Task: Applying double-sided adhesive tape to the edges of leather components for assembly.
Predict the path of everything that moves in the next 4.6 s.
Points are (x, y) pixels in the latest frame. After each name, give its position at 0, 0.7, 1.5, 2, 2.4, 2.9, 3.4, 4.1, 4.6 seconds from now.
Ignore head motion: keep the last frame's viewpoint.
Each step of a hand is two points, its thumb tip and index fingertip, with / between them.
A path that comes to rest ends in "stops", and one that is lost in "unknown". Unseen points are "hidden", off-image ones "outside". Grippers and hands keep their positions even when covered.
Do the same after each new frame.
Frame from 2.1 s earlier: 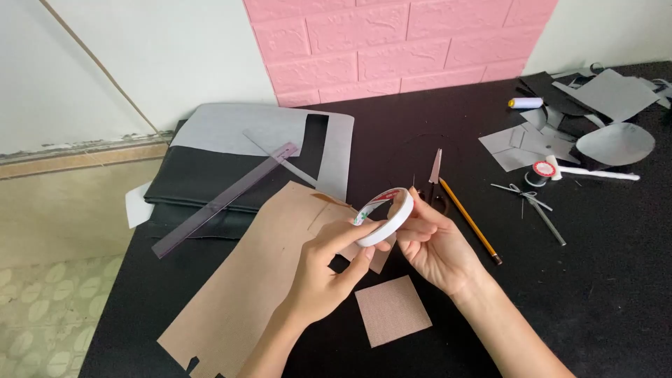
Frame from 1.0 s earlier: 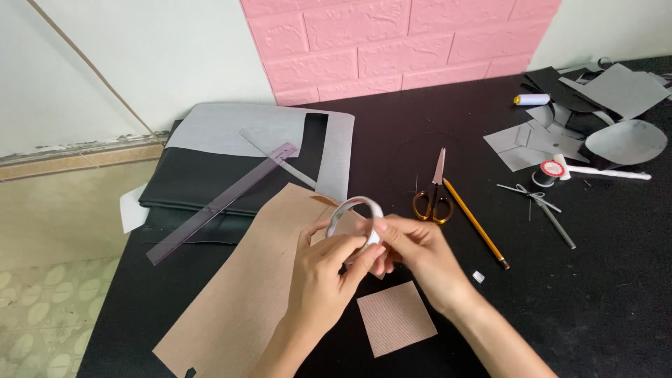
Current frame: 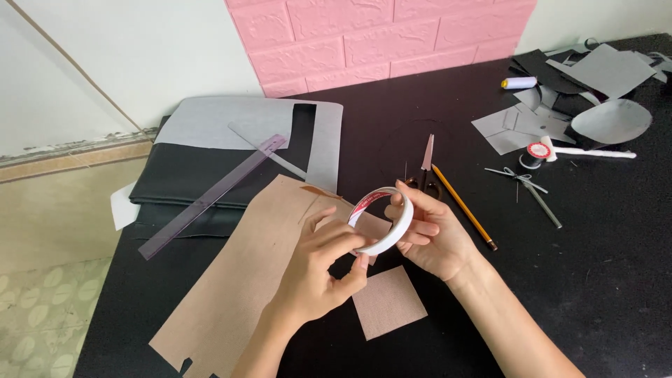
white double-sided tape roll: (380, 220) (386, 221) (363, 222) (365, 220) (365, 224) (350, 211) (338, 209) (326, 207) (317, 216)
left hand: (367, 254)/(375, 253) (373, 253)/(383, 251) (356, 245)/(373, 252) (352, 239)/(375, 246) (355, 254)/(384, 241) (368, 241)/(379, 232) (364, 234)/(366, 232) (345, 234)/(346, 215) (337, 226)/(330, 223)
right hand: (402, 184)/(399, 200) (400, 180)/(398, 205) (372, 204)/(360, 187) (373, 202)/(360, 193) (379, 199)/(363, 192) (388, 195)/(384, 179) (365, 219)/(358, 210) (362, 227)/(365, 231) (371, 225)/(371, 207)

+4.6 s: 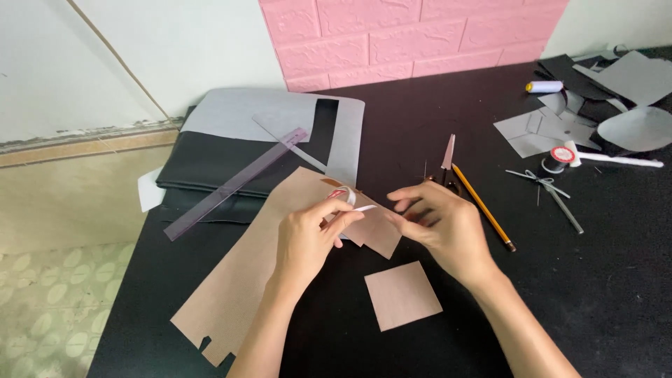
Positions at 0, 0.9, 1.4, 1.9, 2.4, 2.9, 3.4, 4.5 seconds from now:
white double-sided tape roll: (338, 207) (327, 205) (323, 206) (322, 206) (319, 205) (320, 205) (320, 203) (309, 186)
square tan leather piece: (403, 296) (403, 296) (403, 298) (407, 303) (404, 289) (404, 271) (406, 264) (405, 260)
tan leather piece with a wavy edge: hidden hidden (398, 287) (400, 287) (400, 265) (397, 252) (399, 248) (398, 222)
left hand: (357, 217)/(350, 214) (356, 216)/(349, 218) (356, 218)/(349, 219) (352, 220)/(350, 216) (349, 217)/(346, 214) (347, 217)/(348, 214) (346, 217)/(350, 211) (334, 205)/(349, 193)
right hand: (392, 217)/(392, 200) (404, 300)/(402, 261) (404, 291)/(395, 280) (413, 299)/(406, 284) (417, 281)/(405, 274) (398, 286)/(410, 279) (412, 269)/(410, 241) (410, 210)/(400, 215)

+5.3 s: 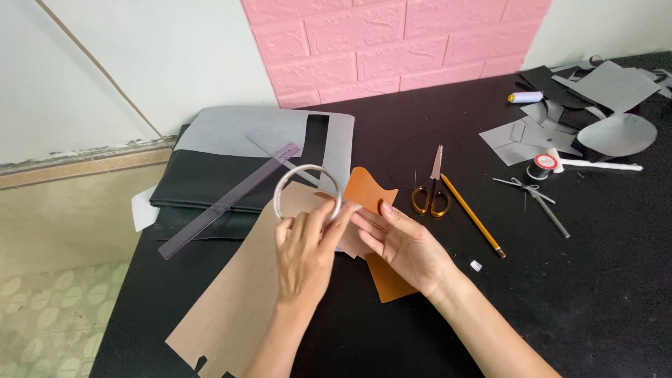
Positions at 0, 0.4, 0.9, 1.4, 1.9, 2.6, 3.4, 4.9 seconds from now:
white double-sided tape roll: (308, 195) (327, 193) (368, 231) (344, 227) (310, 221) (313, 191) (284, 211) (296, 220)
tan leather piece with a wavy edge: (370, 195) (368, 194) (367, 199) (375, 196) (371, 199) (423, 194) (417, 182) (378, 208)
left hand: (332, 223)/(350, 206) (357, 227)/(367, 209) (343, 221)/(372, 218) (361, 226)/(320, 171) (352, 223)/(334, 187) (341, 224)/(341, 188) (326, 210)/(327, 186) (342, 224)/(347, 204)
right hand: (381, 202)/(377, 213) (386, 209)/(386, 204) (388, 211)/(386, 212) (391, 206)/(383, 213) (387, 203)/(374, 215) (403, 208)/(400, 210) (426, 177)/(415, 187) (391, 196)/(387, 193)

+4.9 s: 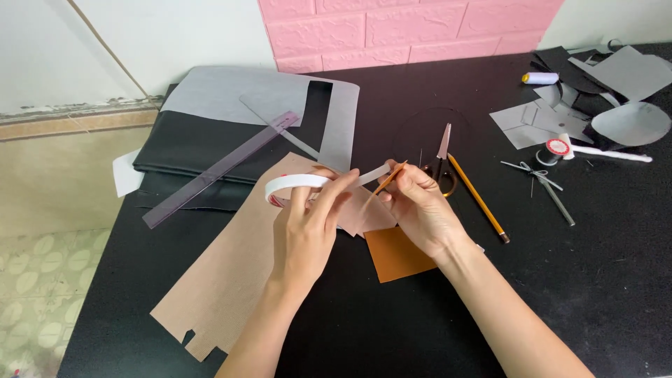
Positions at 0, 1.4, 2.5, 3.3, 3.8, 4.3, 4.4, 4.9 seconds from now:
white double-sided tape roll: (298, 191) (311, 195) (310, 194) (311, 187) (324, 188) (320, 198) stops
left hand: (348, 198)/(355, 176) (346, 202)/(364, 184) (354, 195)/(346, 166) (354, 192)/(340, 157) (356, 197)/(337, 153) (352, 195)/(345, 155) (352, 199)/(350, 159) (337, 192)/(364, 176)
right hand: (400, 170)/(396, 168) (394, 165)/(393, 152) (404, 160)/(399, 148) (364, 177)/(371, 192) (368, 175)/(372, 189) (355, 190)/(355, 196) (354, 192)/(356, 206) (361, 191)/(359, 201)

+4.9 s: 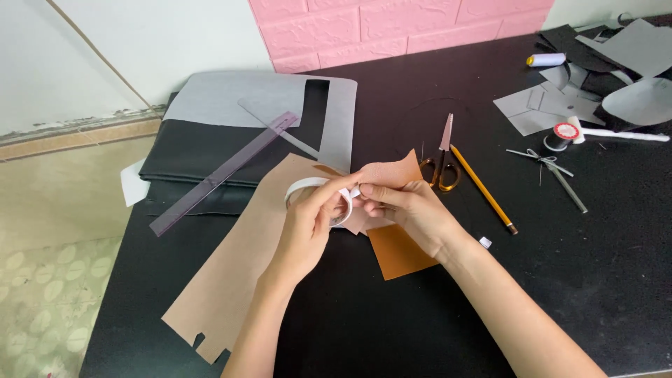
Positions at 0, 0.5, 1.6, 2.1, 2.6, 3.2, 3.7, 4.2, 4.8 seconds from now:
white double-sided tape roll: (318, 202) (316, 198) (304, 197) (312, 197) (306, 191) (319, 200) (323, 205) (324, 207) (327, 202)
tan leather piece with a wavy edge: (390, 174) (383, 176) (355, 174) (353, 180) (352, 188) (376, 215) stops
left hand: (334, 192)/(361, 175) (347, 205)/(357, 168) (336, 196)/(288, 141) (343, 200)/(307, 145) (337, 195)/(299, 141) (349, 206)/(329, 149) (352, 215)/(340, 158) (357, 225)/(357, 171) (355, 207)/(341, 151)
right hand: (359, 189)/(358, 199) (354, 191)/(354, 198) (353, 197)/(383, 169) (353, 193)/(352, 189) (357, 190)/(351, 188) (360, 207)/(356, 202) (357, 213)/(356, 208) (357, 215)/(359, 219) (359, 208)/(362, 204)

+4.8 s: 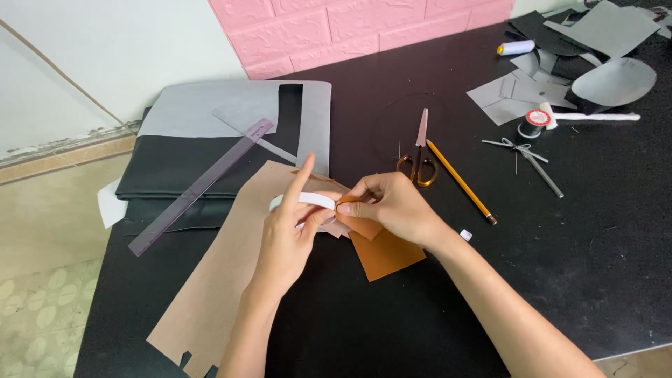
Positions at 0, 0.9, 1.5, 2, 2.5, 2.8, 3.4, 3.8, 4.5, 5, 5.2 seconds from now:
white double-sided tape roll: (302, 208) (307, 220) (303, 216) (296, 212) (299, 205) (307, 197) (301, 198) (312, 202) (326, 209) (314, 208) (293, 196)
tan leather piece with a wavy edge: (359, 218) (360, 223) (340, 217) (351, 211) (357, 213) (371, 234) (370, 233) (372, 240) (383, 227) (356, 217) (337, 205)
left hand: (331, 211)/(312, 155) (338, 232)/(337, 179) (316, 215)/(304, 171) (325, 224)/(336, 199) (330, 213)/(338, 181) (328, 218)/(337, 175) (330, 224)/(325, 169) (340, 228)/(334, 171) (341, 233)/(343, 180) (330, 221)/(321, 165) (312, 206)/(292, 154)
right hand: (337, 211)/(340, 207) (343, 232)/(343, 222) (318, 218)/(320, 223) (343, 213)/(350, 222) (336, 218)/(338, 222) (343, 228)/(336, 230) (341, 226)/(336, 229) (346, 233)/(341, 240) (344, 242)/(340, 225) (364, 187)/(365, 188) (411, 161)/(433, 173)

